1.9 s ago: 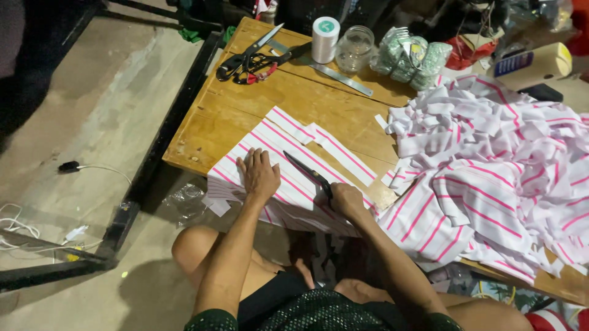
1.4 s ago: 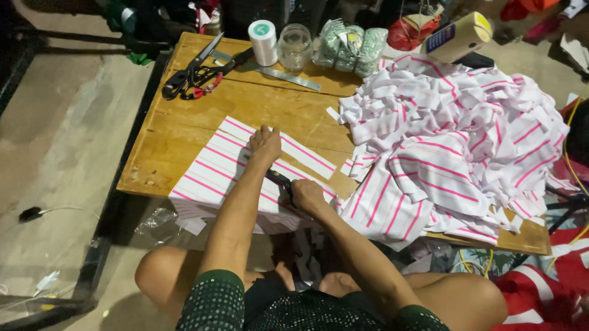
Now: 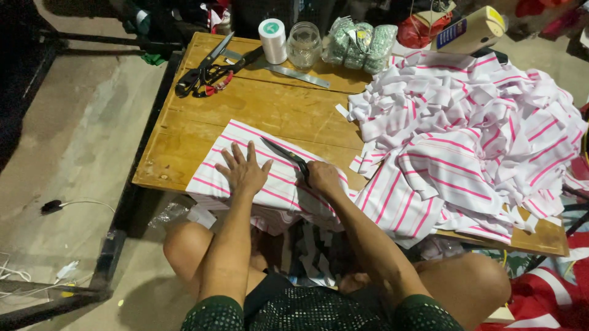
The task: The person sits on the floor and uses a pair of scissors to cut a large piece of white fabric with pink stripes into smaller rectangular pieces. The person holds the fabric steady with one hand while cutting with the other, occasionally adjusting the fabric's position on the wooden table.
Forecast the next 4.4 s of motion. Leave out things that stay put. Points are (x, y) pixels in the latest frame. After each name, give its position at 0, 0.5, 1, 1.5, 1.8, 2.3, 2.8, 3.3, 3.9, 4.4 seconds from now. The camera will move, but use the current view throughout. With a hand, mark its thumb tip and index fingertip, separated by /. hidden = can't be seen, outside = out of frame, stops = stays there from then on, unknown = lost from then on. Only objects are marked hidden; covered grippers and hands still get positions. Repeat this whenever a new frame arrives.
black tailor scissors: (294, 159) (299, 134) (292, 156) (309, 151) (346, 162) (381, 226) (376, 194) (315, 198) (388, 210) (382, 209)
large white fabric with pink stripes: (267, 179) (260, 167) (252, 172) (247, 169) stops
left hand: (270, 160)/(249, 145) (265, 133)/(251, 113) (249, 135)/(248, 132) (310, 188)/(291, 166) (312, 189)/(291, 160) (307, 188)/(282, 156) (303, 185)/(283, 157) (303, 185)/(284, 158) (308, 189)/(280, 158) (309, 188)/(280, 158)
right hand: (311, 170)/(310, 170) (306, 157)/(313, 154) (307, 167)/(312, 167) (319, 178)/(320, 162) (347, 184)/(361, 193) (388, 245)/(413, 249) (376, 225)/(389, 224) (341, 208)/(338, 205) (398, 228)/(414, 233) (392, 227)/(409, 234)

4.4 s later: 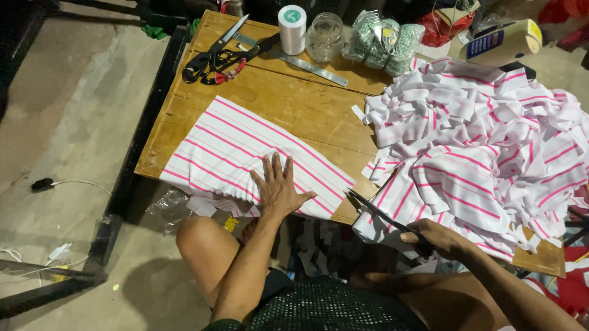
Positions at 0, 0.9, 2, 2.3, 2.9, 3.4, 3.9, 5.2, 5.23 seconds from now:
black tailor scissors: (388, 219) (379, 216) (368, 208) (367, 208) (361, 205) (359, 203) (354, 200) (342, 192) (342, 193)
left hand: (317, 194)/(289, 159) (316, 195)/(289, 159) (318, 196)/(290, 159) (319, 197)/(291, 160) (320, 198)/(291, 161) (322, 201)/(293, 163) (323, 203)/(293, 164) stops
right hand: (397, 239)/(413, 247) (386, 235)/(399, 240) (374, 229)/(388, 233) (374, 232)/(389, 235) (365, 226)/(375, 228) (364, 224)/(377, 228) (362, 222)/(377, 226) (353, 211)/(363, 218) (352, 210)/(363, 218)

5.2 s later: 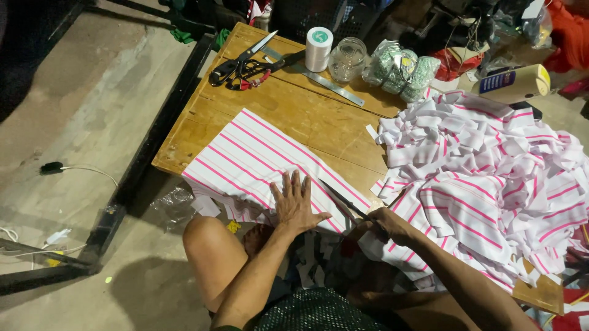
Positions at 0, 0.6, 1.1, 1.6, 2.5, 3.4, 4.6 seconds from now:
black tailor scissors: (352, 206) (345, 179) (333, 175) (366, 222) (347, 208) (341, 204) (322, 187)
large white fabric with pink stripes: (270, 170) (266, 171) (277, 185) (280, 184) (280, 181) (279, 185) (275, 185)
left hand: (334, 217)/(307, 177) (322, 207)/(307, 180) (275, 163)/(253, 143) (273, 158)/(257, 138) (265, 155)/(250, 139) (264, 155)/(250, 139) (274, 158)/(249, 139)
right hand: (361, 225)/(370, 233) (352, 215)/(355, 203) (342, 201)/(347, 194) (375, 243)/(388, 248) (352, 232)/(364, 234) (347, 222)/(359, 230) (329, 204)/(341, 212)

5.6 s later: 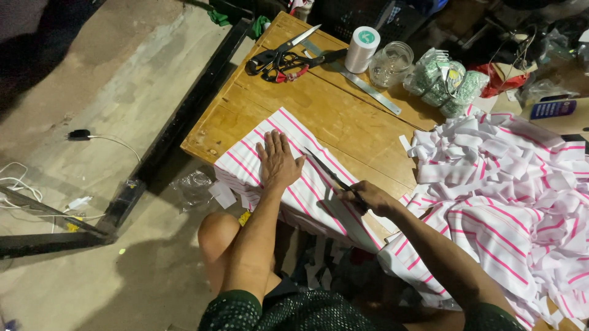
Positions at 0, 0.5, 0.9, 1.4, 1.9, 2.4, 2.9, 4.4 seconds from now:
black tailor scissors: (335, 177) (332, 174) (329, 172) (323, 166) (317, 160) (314, 156) (309, 153) (302, 146)
right hand: (338, 197)/(350, 204) (334, 191)/(348, 201) (330, 190)/(345, 197) (326, 184)/(336, 191) (320, 176)/(330, 182) (316, 173)/(325, 177) (315, 168)/(321, 177) (308, 161)/(316, 167)

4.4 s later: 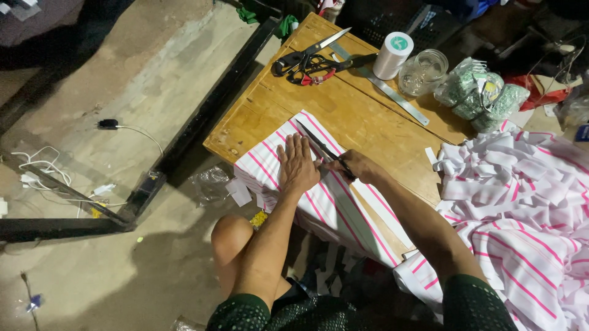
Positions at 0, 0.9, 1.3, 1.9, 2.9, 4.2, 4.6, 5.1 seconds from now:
black tailor scissors: (326, 150) (321, 144) (321, 146) (345, 194) (340, 198) (329, 173) (334, 162) (372, 179)
large white fabric with pink stripes: (317, 195) (319, 197) (318, 196) (315, 196) (342, 199) (342, 199) (342, 199) (333, 188)
white strip with pink stripe: hidden hidden hidden (355, 171) (361, 179) (422, 186) (583, 131) hidden
left hand: (318, 164)/(304, 137) (316, 168)/(306, 139) (316, 166)/(304, 138) (309, 155)/(304, 136) (342, 183)/(334, 147) (454, 168)/(451, 168) (392, 168)/(395, 154) (318, 163)/(301, 142)
right hand: (331, 166)/(339, 173) (326, 158)/(332, 167) (327, 160)/(332, 168) (358, 224)/(355, 217) (354, 221)/(356, 216) (354, 209)/(352, 211) (363, 201)/(362, 200) (380, 205)/(382, 202)

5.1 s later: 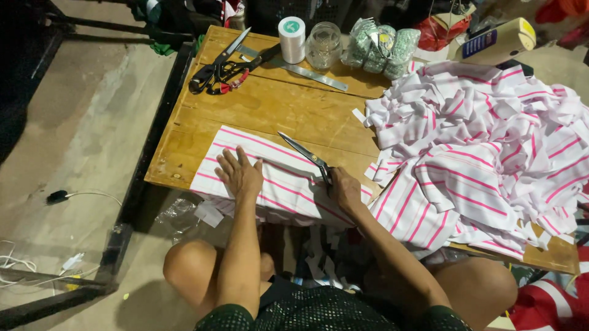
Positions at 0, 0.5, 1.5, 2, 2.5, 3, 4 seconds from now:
black tailor scissors: (315, 159) (305, 159) (312, 154) (361, 180) (398, 216) (392, 211) (381, 208)
large white fabric with pink stripes: (271, 179) (255, 159) (239, 157) (245, 160) stops
left hand: (259, 162)/(237, 149) (262, 126)/(247, 112) (307, 184)/(281, 164) (320, 193)/(289, 167) stops
right hand: (330, 180)/(330, 176) (321, 173)/(322, 167) (329, 174)/(329, 167) (370, 200)/(380, 201) (405, 234)/(420, 239) (398, 228)/(412, 235) (389, 225)/(397, 231)

